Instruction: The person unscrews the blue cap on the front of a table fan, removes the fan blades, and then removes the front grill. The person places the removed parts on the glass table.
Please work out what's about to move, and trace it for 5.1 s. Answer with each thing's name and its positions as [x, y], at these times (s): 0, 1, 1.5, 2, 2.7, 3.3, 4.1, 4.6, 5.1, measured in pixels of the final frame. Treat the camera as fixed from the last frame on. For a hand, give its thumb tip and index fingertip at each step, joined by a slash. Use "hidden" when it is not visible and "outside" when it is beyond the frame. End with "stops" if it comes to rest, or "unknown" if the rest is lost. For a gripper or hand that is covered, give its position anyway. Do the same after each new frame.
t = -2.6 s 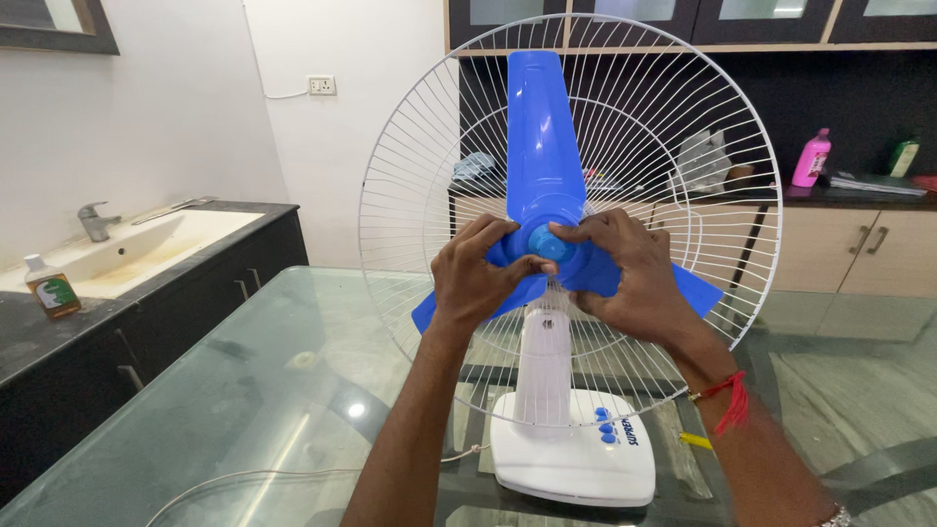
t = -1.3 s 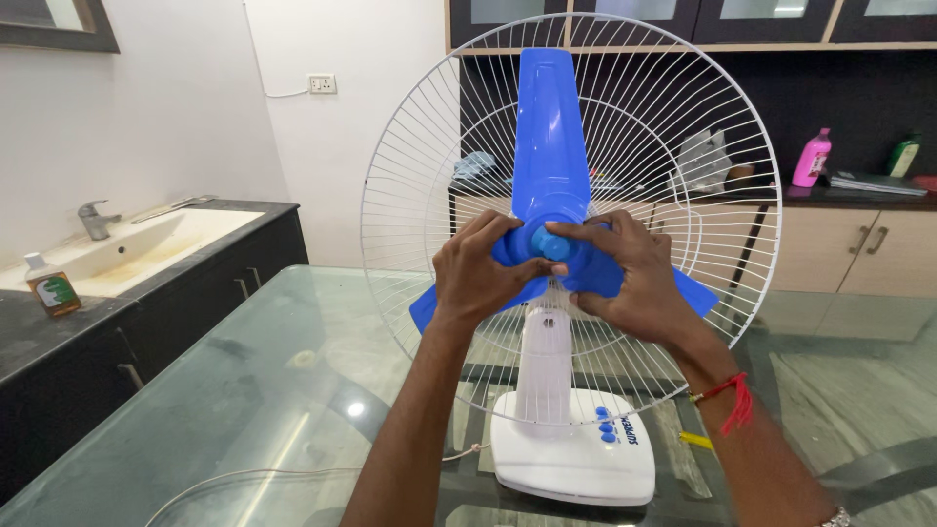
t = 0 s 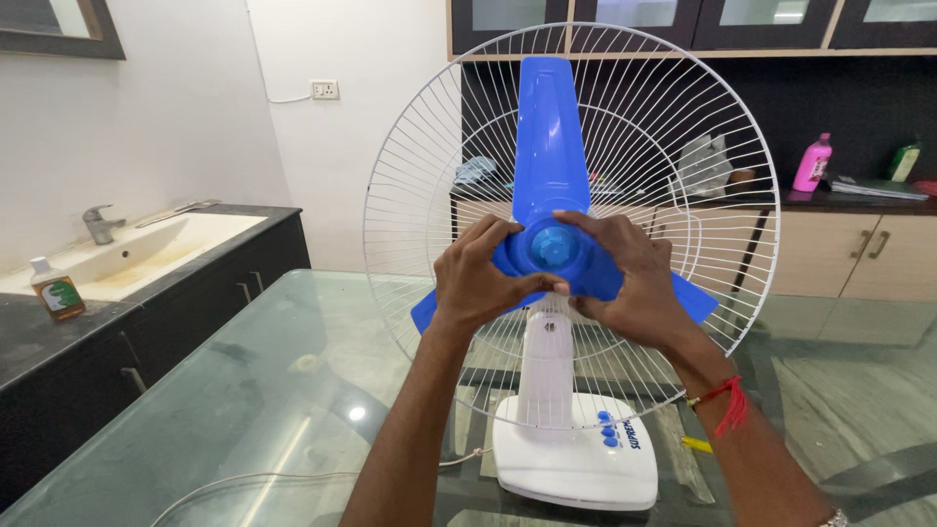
left hand: [569, 291]/[518, 239] [548, 247]/[521, 230] [559, 273]/[519, 233] [572, 280]/[521, 236] [569, 279]/[519, 239] [564, 283]/[517, 238] [563, 277]/[517, 237] [562, 272]/[518, 240] [546, 252]/[522, 230]
right hand: [572, 309]/[564, 235] [575, 295]/[573, 255] [573, 300]/[563, 244] [578, 310]/[563, 230] [571, 306]/[558, 240] [575, 298]/[573, 241] [573, 301]/[561, 234] [578, 288]/[579, 262] [579, 291]/[576, 257]

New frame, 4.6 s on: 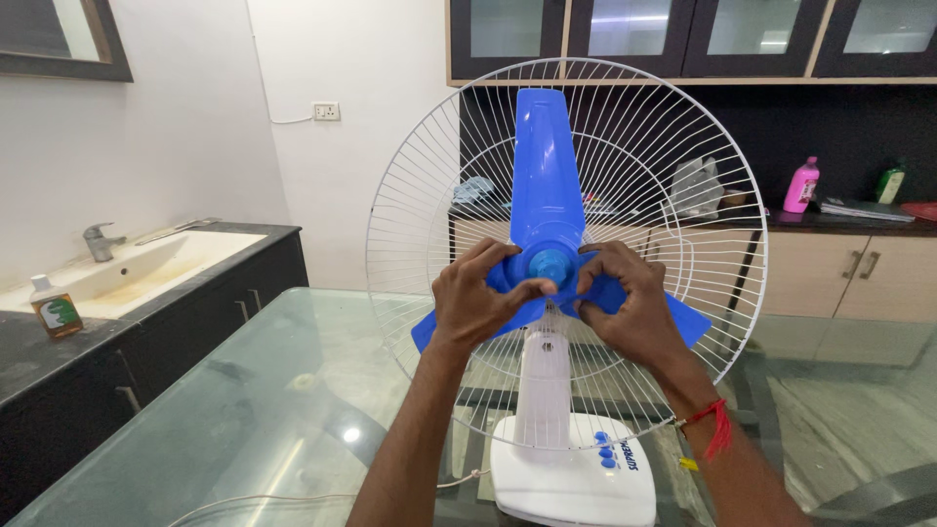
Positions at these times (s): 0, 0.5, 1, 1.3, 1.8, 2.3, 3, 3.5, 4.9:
left hand: [560, 292]/[516, 260] [544, 272]/[520, 251] [558, 296]/[517, 258] [528, 257]/[524, 257] [554, 289]/[515, 256] [557, 296]/[515, 257] [562, 300]/[515, 260] [516, 274]/[512, 251] [523, 289]/[533, 266]
right hand: [575, 307]/[575, 281] [576, 310]/[573, 276] [571, 313]/[553, 257] [582, 309]/[572, 293] [578, 310]/[559, 263] [566, 311]/[552, 263] [579, 318]/[559, 266] [566, 313]/[554, 265] [551, 303]/[565, 258]

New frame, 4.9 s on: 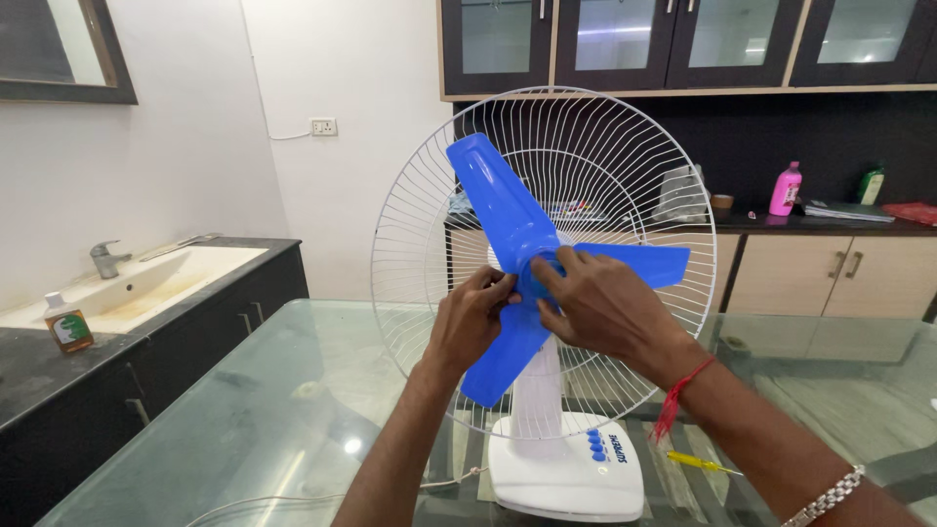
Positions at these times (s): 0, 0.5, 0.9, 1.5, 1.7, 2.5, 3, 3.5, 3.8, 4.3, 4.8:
right hand: [538, 306]/[549, 264] [538, 297]/[580, 290] [555, 264]/[578, 310] [547, 303]/[563, 284] [539, 283]/[574, 292] [554, 313]/[542, 276] [543, 291]/[569, 277] [544, 283]/[571, 278] [558, 306]/[552, 275] [550, 278]/[586, 311] [563, 305]/[545, 279]

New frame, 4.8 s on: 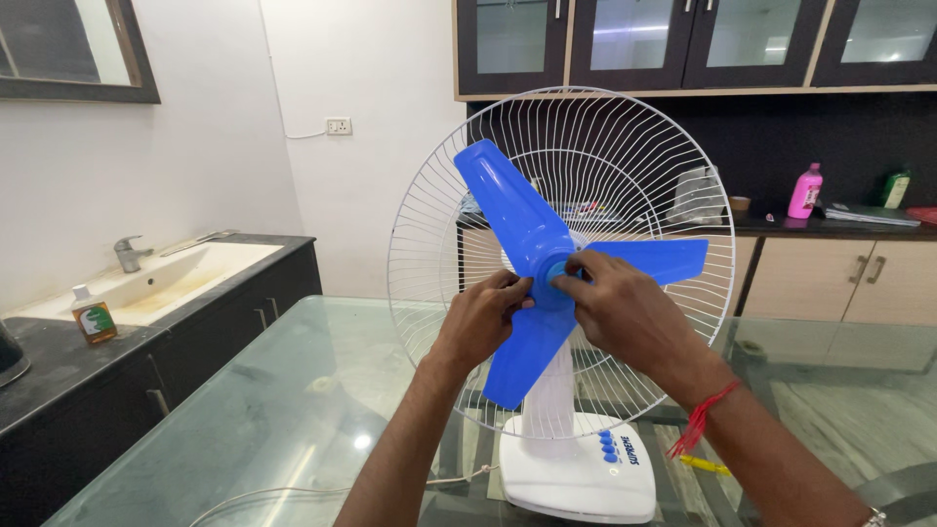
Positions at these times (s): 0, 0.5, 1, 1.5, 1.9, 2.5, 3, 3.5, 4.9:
right hand: [574, 304]/[556, 277] [557, 286]/[591, 293] [567, 310]/[552, 284] [560, 276]/[591, 312] [570, 303]/[549, 282] [562, 284]/[598, 304] [571, 302]/[568, 278] [566, 289]/[593, 291] [557, 298]/[596, 302]

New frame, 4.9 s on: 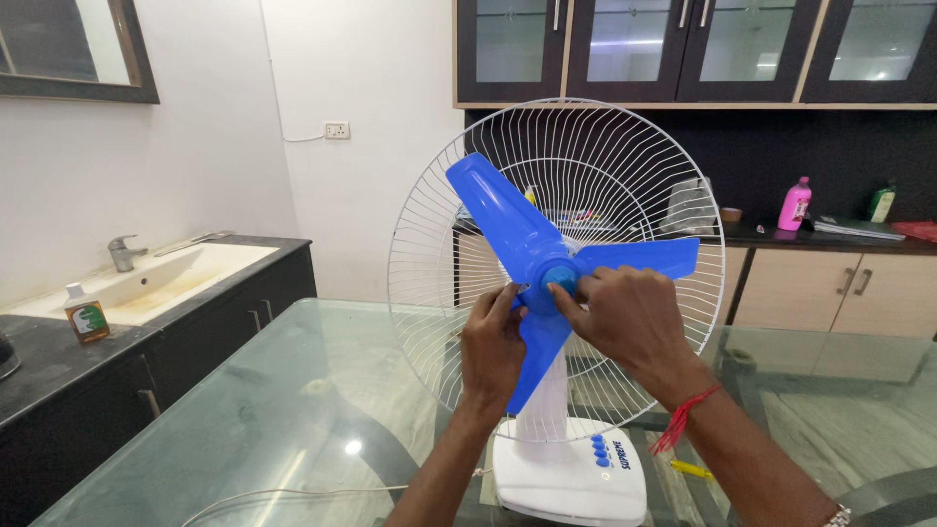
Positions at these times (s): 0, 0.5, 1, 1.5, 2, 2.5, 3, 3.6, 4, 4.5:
left hand: [520, 308]/[516, 281] [525, 328]/[529, 268] [535, 329]/[530, 269] [534, 332]/[536, 273] stops
right hand: [554, 302]/[592, 307] [564, 303]/[561, 281] [560, 308]/[568, 276] [550, 292]/[584, 293] [567, 307]/[557, 277] [558, 311]/[562, 272] [550, 304]/[583, 297] [559, 288]/[587, 297] [547, 304]/[559, 261] [556, 312]/[575, 269]

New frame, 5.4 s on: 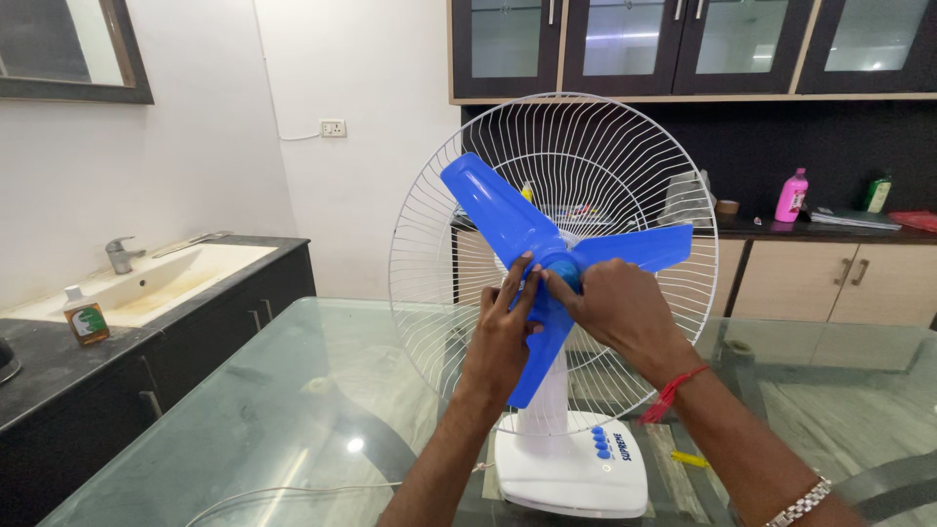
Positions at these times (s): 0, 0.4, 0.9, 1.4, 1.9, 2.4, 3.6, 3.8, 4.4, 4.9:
left hand: [533, 330]/[539, 269] [533, 330]/[540, 269] [534, 332]/[537, 271] [532, 332]/[537, 270] [534, 330]/[537, 272] [533, 328]/[537, 267] [564, 366]/[546, 306] [581, 366]/[554, 312] [500, 331]/[507, 291] [531, 364]/[542, 324]
right hand: [548, 290]/[589, 300] [544, 290]/[563, 265] [549, 297]/[556, 268] [550, 291]/[568, 274] [550, 296]/[545, 257] [547, 289]/[575, 268] [543, 277]/[584, 271] [541, 269]/[585, 268] [541, 290]/[569, 264] [557, 276]/[589, 273]

